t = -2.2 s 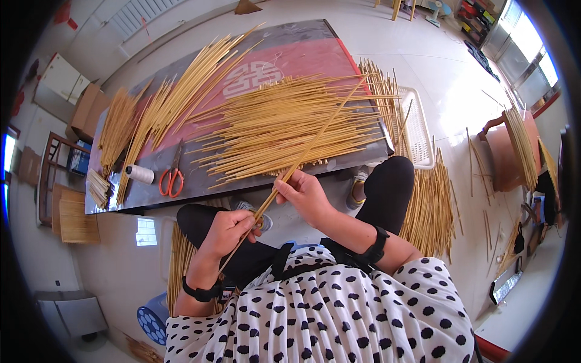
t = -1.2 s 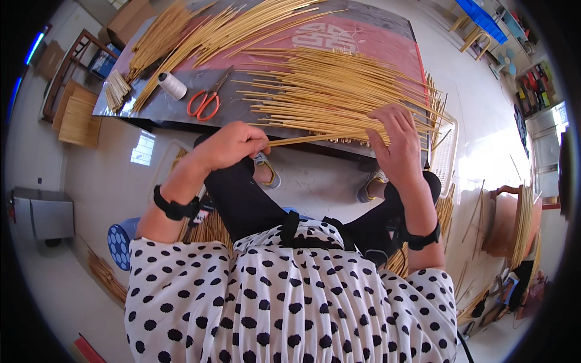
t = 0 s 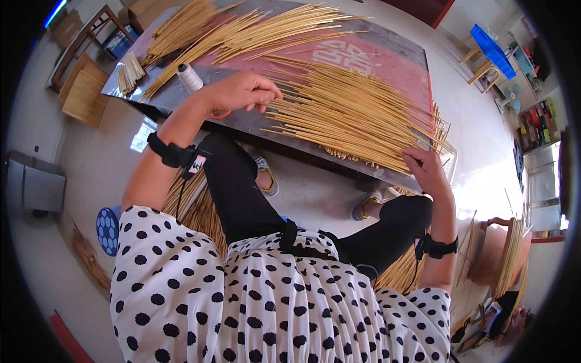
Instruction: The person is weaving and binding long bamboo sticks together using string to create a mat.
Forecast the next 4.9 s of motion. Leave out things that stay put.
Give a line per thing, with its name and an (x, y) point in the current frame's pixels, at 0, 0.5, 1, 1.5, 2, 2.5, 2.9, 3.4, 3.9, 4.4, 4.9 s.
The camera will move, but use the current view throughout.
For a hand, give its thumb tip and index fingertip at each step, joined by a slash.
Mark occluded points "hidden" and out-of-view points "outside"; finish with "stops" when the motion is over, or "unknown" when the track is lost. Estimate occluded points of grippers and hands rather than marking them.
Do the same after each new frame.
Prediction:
long bamboo stick: hidden hidden hidden hidden hidden (382, 111) (370, 92) (427, 71) (432, 80) (426, 78) (427, 83)
needle with white thread: (373, 59) (373, 59) (373, 59) (373, 59) (373, 59) (373, 59) (373, 59) (368, 55) (359, 60) (363, 60) (353, 51)
left hand: (273, 97)/(279, 100) (287, 102)/(294, 99) (276, 95)/(276, 98) (279, 92)/(282, 94) (287, 90)/(290, 91) (317, 86)/(317, 88) (322, 69)/(325, 67) (364, 54)/(359, 52) (358, 49)/(353, 52) (359, 59)/(360, 57) (351, 42)/(348, 43)
right hand: (406, 159)/(404, 153) (404, 157)/(402, 152) (408, 149)/(405, 152) (418, 151)/(412, 151) (424, 153)/(420, 159) (386, 112)/(383, 115) (372, 96)/(369, 97) (433, 81)/(429, 83) (438, 91)/(433, 92) (432, 87)/(428, 89) (433, 92)/(429, 94)

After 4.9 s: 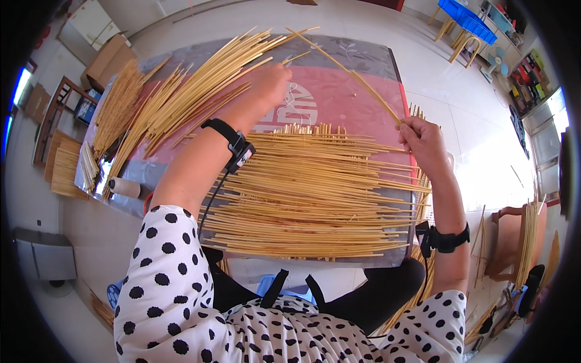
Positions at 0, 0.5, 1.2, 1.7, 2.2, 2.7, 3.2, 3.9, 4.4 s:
long bamboo stick: (392, 114) (400, 109) (386, 120) (304, 118) (287, 119) (295, 110) (309, 105) (308, 124) (308, 127)
needle with white thread: (290, 91) (302, 98) (282, 115) (275, 141) (254, 118) (222, 131) (257, 178) (265, 183) (268, 182)
left hand: (285, 79)/(283, 80) (296, 93)/(297, 93) (276, 118)/(280, 119) (265, 148)/(268, 145) (247, 115)/(252, 114) (191, 118)/(199, 116) (235, 183)/(237, 177) (264, 221)/(266, 216) (271, 219)/(272, 214)
right hand: (402, 126)/(397, 129) (409, 123)/(403, 125) (391, 129)/(388, 131) (312, 128)/(313, 135) (293, 122)/(297, 133) (298, 115)/(301, 124) (315, 107)/(317, 102) (307, 125)/(310, 125) (316, 126)/(314, 128)

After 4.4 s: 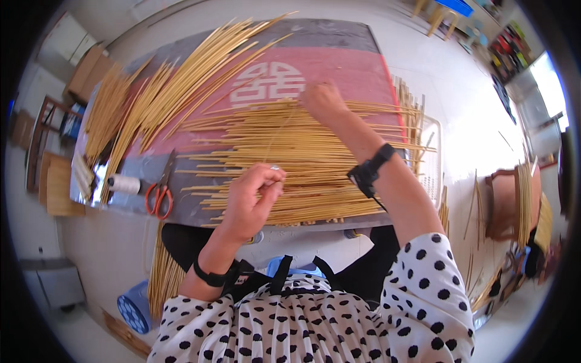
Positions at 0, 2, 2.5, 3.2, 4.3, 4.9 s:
long bamboo stick: (300, 102) (295, 94) (300, 74) (340, 146) (347, 154) (344, 160)
long bamboo stick: hidden (318, 93) (321, 80) (352, 169) (358, 174) (355, 177)
needle with white thread: (271, 150) (267, 152) (269, 152) (307, 181) (314, 176) (313, 176)
left hand: (279, 184)/(280, 179) (282, 186)/(282, 181) (280, 180)/(280, 175) (309, 195)/(307, 189) (321, 195)/(327, 184) (322, 193)/(326, 183)
right hand: (307, 99)/(306, 102) (306, 92)/(304, 96) (310, 78)/(309, 74) (346, 165)/(342, 170) (358, 163)/(350, 171) (354, 168)/(341, 172)

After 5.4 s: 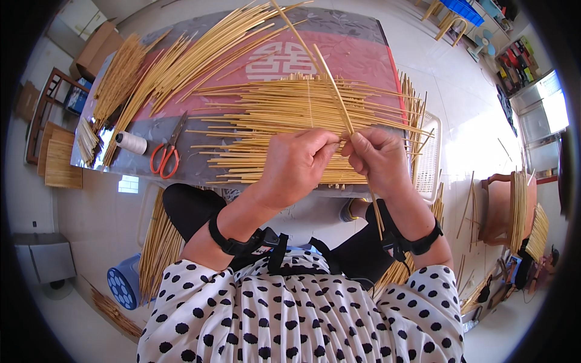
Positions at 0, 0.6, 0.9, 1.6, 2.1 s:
long bamboo stick: (350, 127) (347, 113) (326, 116) (319, 102) (323, 101)
long bamboo stick: (356, 141) (358, 123) (347, 134) (348, 128) (347, 117)
needle with white thread: (323, 129) (342, 116) (318, 111) (321, 95) (317, 101)
left hand: (334, 144)/(336, 139) (338, 127)/(336, 126) (317, 130)/(314, 133) (308, 114)/(307, 123) (316, 107)/(310, 115)
right hand: (352, 134)/(345, 143) (355, 127)/(356, 119) (339, 133)/(339, 116) (328, 125)/(329, 110) (339, 115)/(331, 101)

